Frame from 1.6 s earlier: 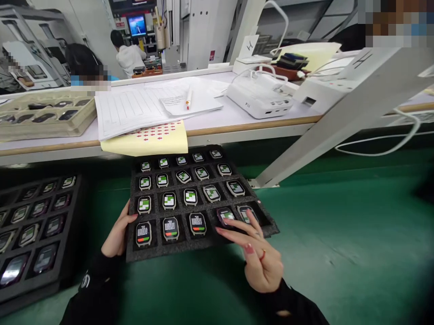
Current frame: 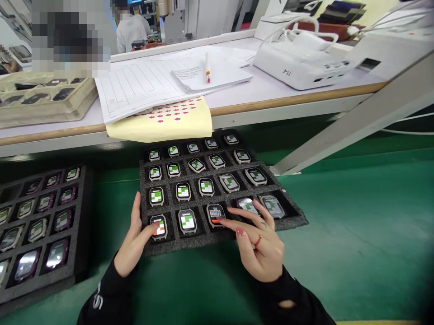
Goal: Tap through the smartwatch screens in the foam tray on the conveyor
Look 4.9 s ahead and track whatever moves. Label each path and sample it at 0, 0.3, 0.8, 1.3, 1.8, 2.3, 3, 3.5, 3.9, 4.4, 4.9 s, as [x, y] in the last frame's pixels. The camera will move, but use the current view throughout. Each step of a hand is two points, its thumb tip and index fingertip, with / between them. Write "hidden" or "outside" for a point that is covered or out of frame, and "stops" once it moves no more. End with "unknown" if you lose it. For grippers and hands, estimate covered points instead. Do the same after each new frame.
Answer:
black foam tray of lit smartwatches: [210, 190] [210, 189] [211, 189] [210, 198] [214, 202] stops
silver smartwatch with red and green screen: [159, 227] [159, 227] [159, 227] [159, 227] [154, 233] [159, 235] [147, 227] [219, 166] [204, 160] [218, 159] [215, 158]
silver smartwatch with green and white screen: [273, 207] [273, 207] [273, 207] [273, 207] [274, 218] [277, 221] [295, 214] [248, 156] [237, 159] [246, 155] [241, 154]
left hand: [155, 217]/[138, 193] [153, 214]/[137, 194] [145, 214]/[142, 200] [140, 219]/[137, 201] [158, 227]/[153, 216] [169, 246]/[161, 217] [154, 241]/[148, 208] [245, 189]/[218, 144] [208, 150]/[203, 142] [219, 157]/[218, 139] [215, 158]/[213, 137]
right hand: [242, 228]/[223, 227] [247, 227]/[227, 227] [306, 197]/[291, 186] [290, 208]/[275, 198] [286, 203]/[291, 221] [279, 204]/[280, 221] [290, 207]/[287, 215] [290, 128]/[237, 151] [272, 127]/[224, 154] [252, 141]/[224, 147] [253, 144]/[221, 142]

